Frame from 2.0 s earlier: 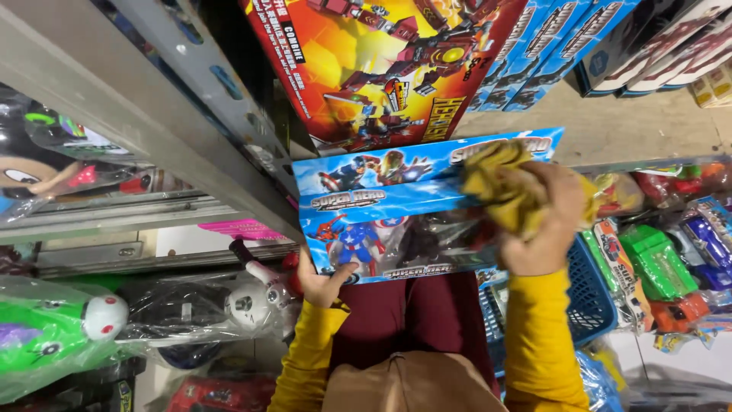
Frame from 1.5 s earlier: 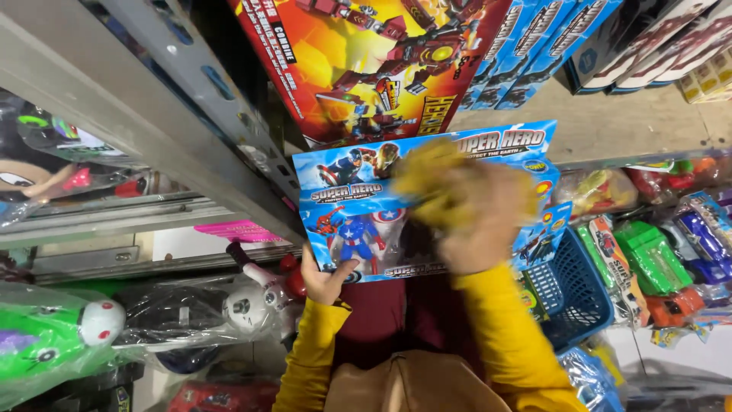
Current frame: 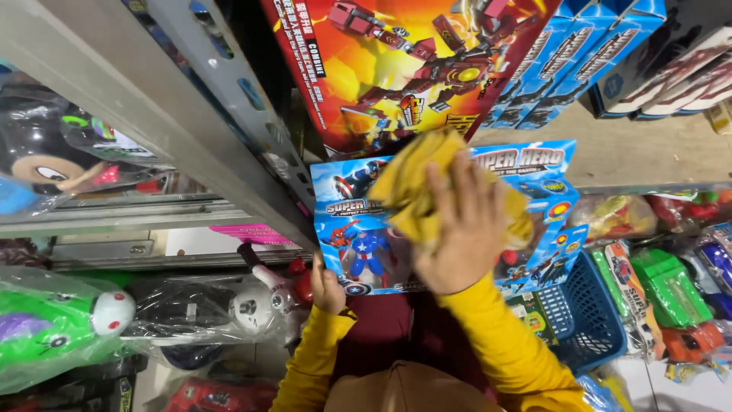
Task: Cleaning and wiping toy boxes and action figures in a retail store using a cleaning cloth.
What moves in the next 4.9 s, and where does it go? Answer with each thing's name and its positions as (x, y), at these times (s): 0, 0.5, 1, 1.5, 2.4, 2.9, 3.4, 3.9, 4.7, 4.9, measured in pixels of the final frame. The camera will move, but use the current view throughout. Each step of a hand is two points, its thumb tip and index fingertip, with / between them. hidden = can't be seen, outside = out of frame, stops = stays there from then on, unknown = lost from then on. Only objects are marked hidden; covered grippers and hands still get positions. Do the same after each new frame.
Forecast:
yellow striped cleaning cloth: (437, 192) (529, 213) (558, 212) (529, 211) (456, 230) (381, 232) (488, 191) (565, 215) (540, 273) (567, 241)
left hand: (327, 271)/(336, 246) (327, 272)/(332, 248) (326, 273)/(324, 242) (323, 268)/(320, 243) (331, 271)/(327, 244) (337, 271)/(334, 243) (336, 267)/(330, 243) (329, 263)/(323, 240) (341, 254)/(323, 221) (342, 257)/(325, 225)
right hand: (409, 222)/(433, 161) (482, 253)/(491, 199) (548, 230)/(565, 194) (500, 237)/(513, 193) (433, 262)/(442, 209) (357, 259)/(365, 209) (467, 231)/(485, 171) (540, 227)/(559, 196) (527, 282)/(548, 264) (546, 249)/(571, 226)

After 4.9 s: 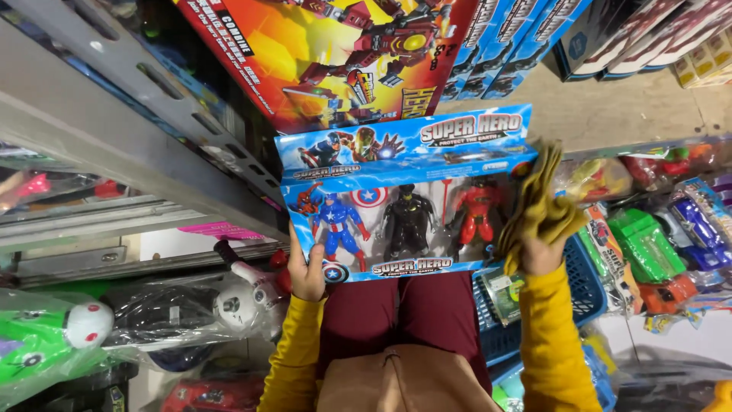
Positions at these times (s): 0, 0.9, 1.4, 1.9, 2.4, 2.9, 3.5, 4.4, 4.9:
blue superhero action figure box: (406, 197) (410, 204) (411, 204) (412, 196) (410, 200) (410, 204) (411, 207) (410, 210) (409, 214)
yellow striped cleaning cloth: (540, 208) (541, 223) (541, 214) (455, 239) (435, 237) (490, 178) (443, 217) (481, 192) (405, 249)
right hand: (520, 219)/(543, 193) (521, 239)/(534, 215) (522, 227)/(533, 206) (435, 264)/(442, 221) (434, 262)/(429, 219) (460, 217)/(469, 167) (437, 242)/(426, 196) (459, 219)/(471, 167) (413, 269)/(388, 226)

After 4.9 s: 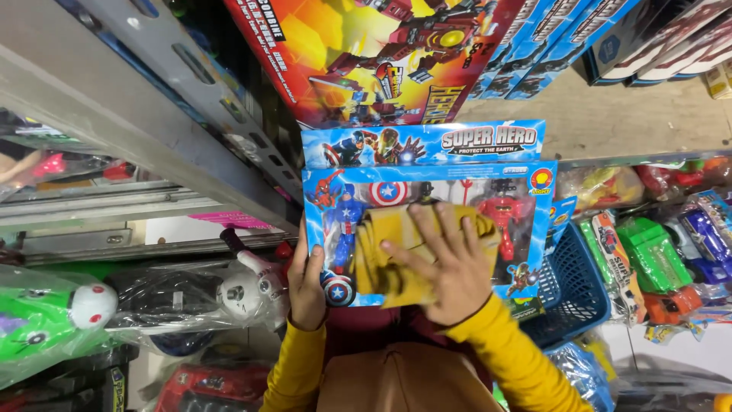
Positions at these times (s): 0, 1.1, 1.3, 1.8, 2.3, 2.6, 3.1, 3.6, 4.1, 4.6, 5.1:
yellow striped cleaning cloth: (421, 252) (351, 227) (370, 183) (404, 239) (513, 172) (517, 240) (449, 313) (486, 264) (378, 306) (465, 197) (514, 167)
left hand: (319, 245)/(312, 212) (279, 271)/(305, 235) (283, 264)/(324, 232) (322, 253)/(329, 240) (317, 253)/(329, 244) (317, 251)/(328, 242) (317, 255)/(329, 236) stops
right hand: (427, 272)/(404, 228) (345, 256)/(318, 212) (348, 220)/(347, 162) (402, 264)/(377, 224) (500, 213)/(514, 154) (500, 270)/(506, 219) (437, 346)/(424, 299) (455, 306)/(452, 255) (384, 334)/(340, 296) (450, 231)/(459, 190) (482, 202)/(477, 152)

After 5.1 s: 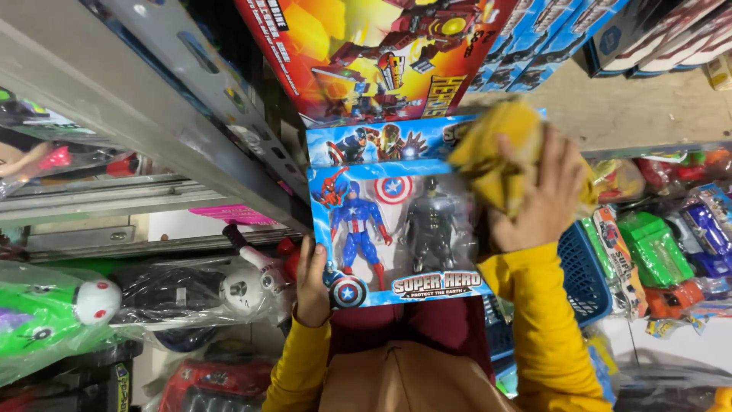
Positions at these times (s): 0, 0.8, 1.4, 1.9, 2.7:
yellow striped cleaning cloth: (515, 158) (418, 175) (478, 172) (486, 225) (456, 286)
left hand: (321, 244)/(334, 229) (297, 243)/(328, 219) (329, 246)/(332, 232) stops
right hand: (483, 194)/(477, 144) (382, 230)/(373, 175) (451, 207)/(458, 160) (463, 252)/(466, 207) (457, 307)/(444, 262)

